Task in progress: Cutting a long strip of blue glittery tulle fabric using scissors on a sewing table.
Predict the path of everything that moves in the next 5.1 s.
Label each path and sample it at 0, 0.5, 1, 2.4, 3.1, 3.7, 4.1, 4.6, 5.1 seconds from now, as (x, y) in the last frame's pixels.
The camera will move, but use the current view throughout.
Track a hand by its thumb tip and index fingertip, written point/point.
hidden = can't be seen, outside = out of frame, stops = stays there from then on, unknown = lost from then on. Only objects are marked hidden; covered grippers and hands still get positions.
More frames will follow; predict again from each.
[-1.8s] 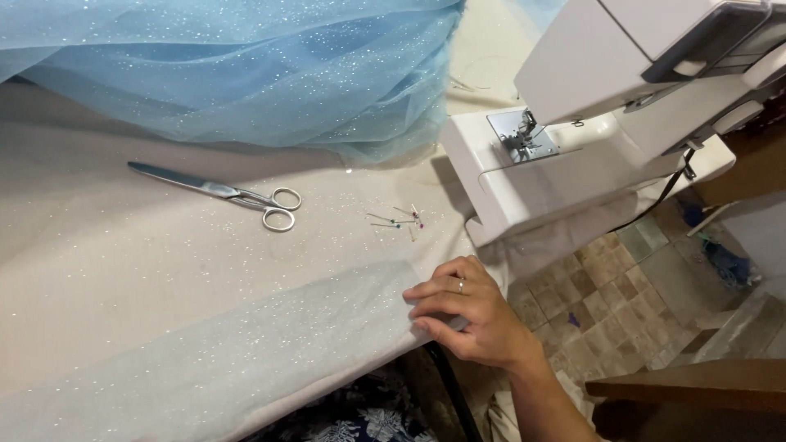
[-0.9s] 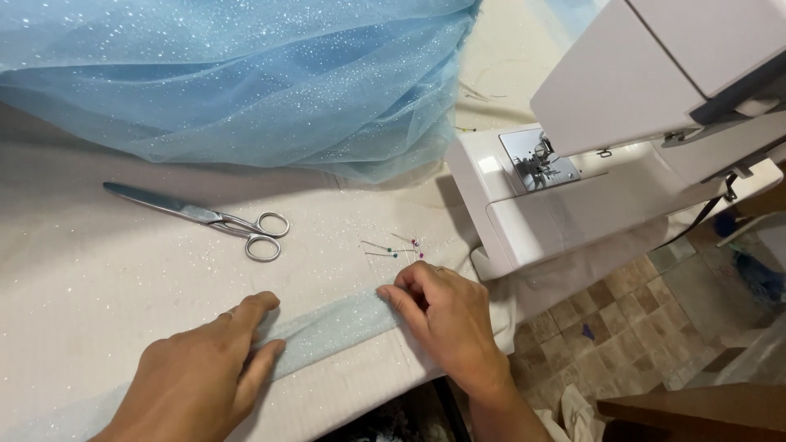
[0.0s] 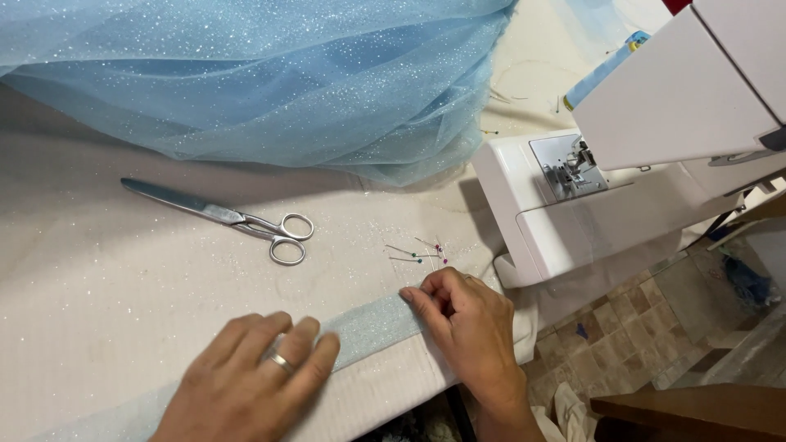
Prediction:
long strip of blue glittery tulle: (354, 334) (332, 345) (346, 340) (369, 325) (367, 319) (361, 320) (376, 313) stops
left hand: (294, 381)/(332, 319) (274, 363)/(303, 312) (277, 366)/(314, 312) (346, 343)/(338, 346) (358, 337)/(330, 336) (333, 323)/(327, 311) (305, 348)/(349, 314) (312, 345)/(345, 322) (331, 347)/(345, 327)
right hand: (404, 294)/(429, 297) (404, 297)/(428, 298) (407, 294)/(432, 293) (421, 313)/(412, 305) (416, 299)/(418, 296) (410, 300)/(427, 296) (411, 298)/(430, 295) (417, 291)/(429, 270) (428, 313)/(418, 294)

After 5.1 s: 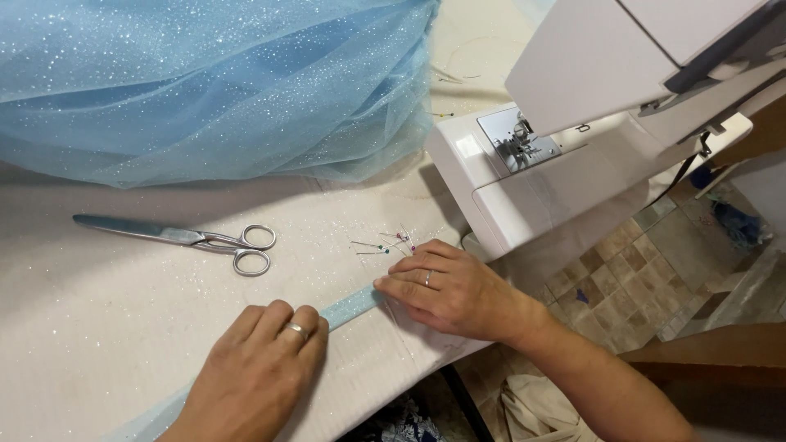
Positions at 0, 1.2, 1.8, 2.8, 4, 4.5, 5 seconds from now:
long strip of blue glittery tulle: (340, 312) (316, 287) (193, 259) (172, 278) (167, 270) stops
left hand: (303, 348)/(316, 326) (287, 314)/(289, 313) (166, 281)/(205, 276) (205, 286)/(212, 275) (188, 273)/(203, 271) (201, 276)/(212, 281) (201, 276)/(215, 274)
right hand: (391, 300)/(376, 283) (362, 252)/(362, 226) (279, 206)/(257, 216) (262, 228)/(254, 209) (267, 238)/(240, 215) (275, 218)/(261, 226) (274, 215)/(264, 230)

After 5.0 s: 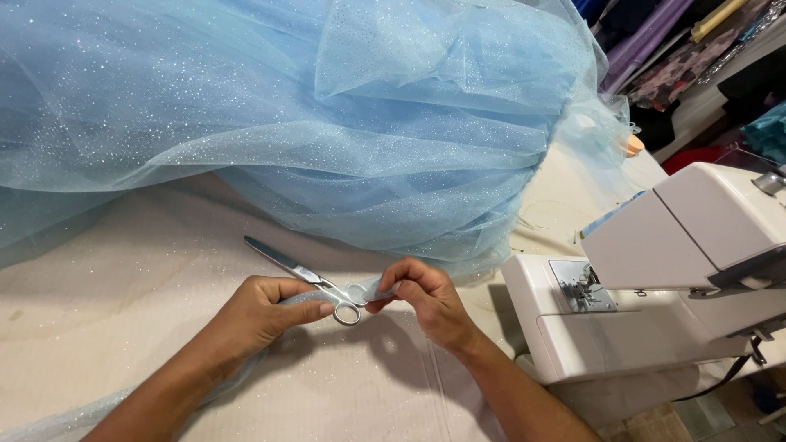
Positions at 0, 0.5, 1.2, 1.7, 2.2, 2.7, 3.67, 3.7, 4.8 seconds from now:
long strip of blue glittery tulle: (314, 296) (316, 292) (317, 294) (345, 296) (379, 310) (373, 308) (368, 300) stops
left hand: (336, 305)/(338, 309) (339, 303)/(344, 299) (334, 306)/(337, 298) (335, 302)/(337, 298) (371, 341)/(380, 332) (366, 334)/(372, 325) (349, 322)/(352, 327) (349, 321)/(351, 327) (351, 316)/(353, 318)
right hand: (392, 280)/(383, 289) (376, 295)/(379, 285) (377, 296)/(372, 272) (378, 292)/(379, 283) (391, 281)/(389, 288) (382, 283)/(355, 287) (395, 270)/(368, 268) stops

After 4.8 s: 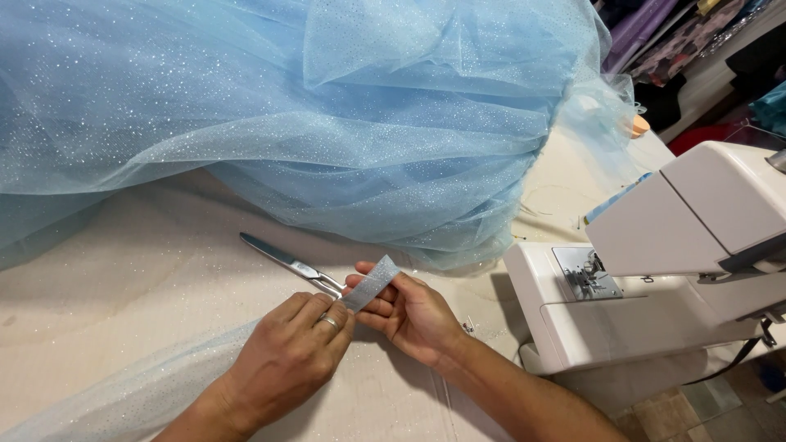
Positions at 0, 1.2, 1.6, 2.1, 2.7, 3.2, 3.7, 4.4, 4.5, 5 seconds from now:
long strip of blue glittery tulle: (361, 295) (362, 294) (366, 283) (327, 267) (319, 289) (309, 299) (338, 275) (274, 348) stops
left hand: (343, 314)/(346, 316) (345, 316)/(346, 318) (338, 318)/(348, 303) (300, 277)/(297, 284) (297, 320)/(302, 297) (302, 368)/(294, 261) (307, 325)/(333, 258) (291, 277)/(306, 277) stops
right hand: (387, 269)/(359, 267) (386, 270)/(358, 267) (396, 263)/(365, 260) (400, 256)/(379, 241) (406, 264)/(392, 231) (406, 248)/(411, 223) (405, 247)/(410, 225) (389, 273)/(397, 227) (385, 277)/(394, 231) (390, 262)/(394, 242)

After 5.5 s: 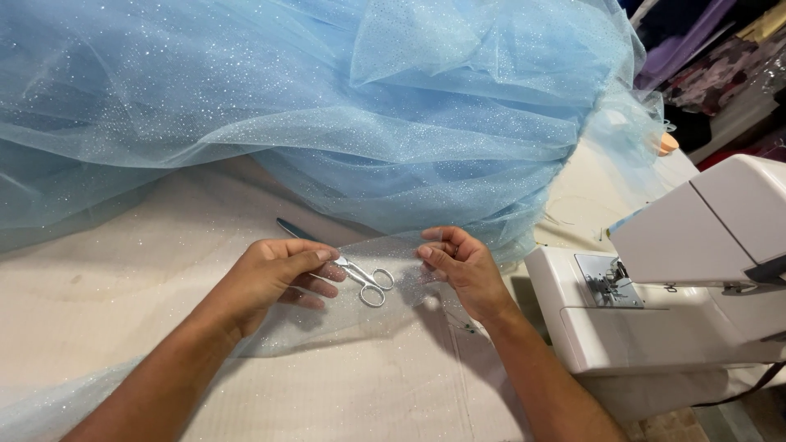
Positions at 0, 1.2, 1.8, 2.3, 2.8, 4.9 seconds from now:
long strip of blue glittery tulle: (313, 319) (339, 284) (346, 264) (296, 329) (220, 413) (270, 433)
left hand: (329, 255)/(340, 256) (327, 284)/(328, 277) (329, 248)/(323, 273) (260, 300)/(282, 295) (125, 408)/(131, 430) unknown
right hand: (421, 249)/(422, 233) (424, 258)/(433, 258) (434, 254)/(444, 260) (458, 320)/(469, 331) (488, 393)/(481, 403) (492, 403)/(494, 393)

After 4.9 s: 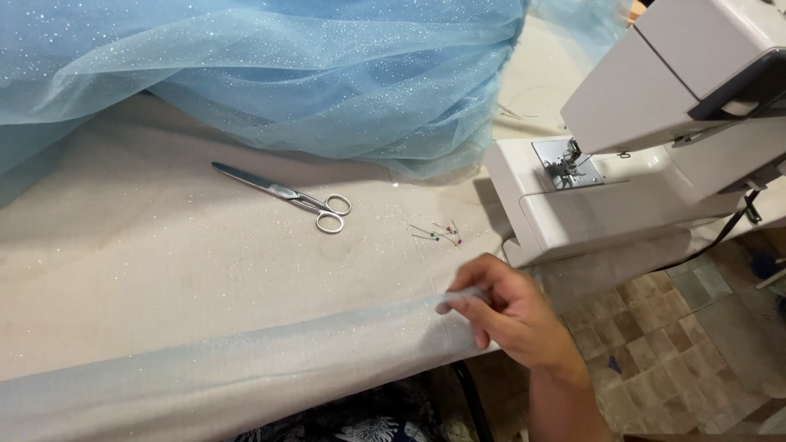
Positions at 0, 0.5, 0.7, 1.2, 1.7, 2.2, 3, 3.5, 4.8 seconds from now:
long strip of blue glittery tulle: (233, 366) (198, 336) (200, 336) (268, 320) (316, 314) (313, 313) (311, 311) (305, 311) (257, 332)
right hand: (450, 300)/(453, 291) (402, 278)/(404, 270) (404, 279)/(405, 271) (410, 280)/(410, 275) (410, 291)/(412, 287) (415, 289)/(410, 287) (426, 294)/(409, 291) (402, 307)/(399, 294) (394, 306)/(372, 311)

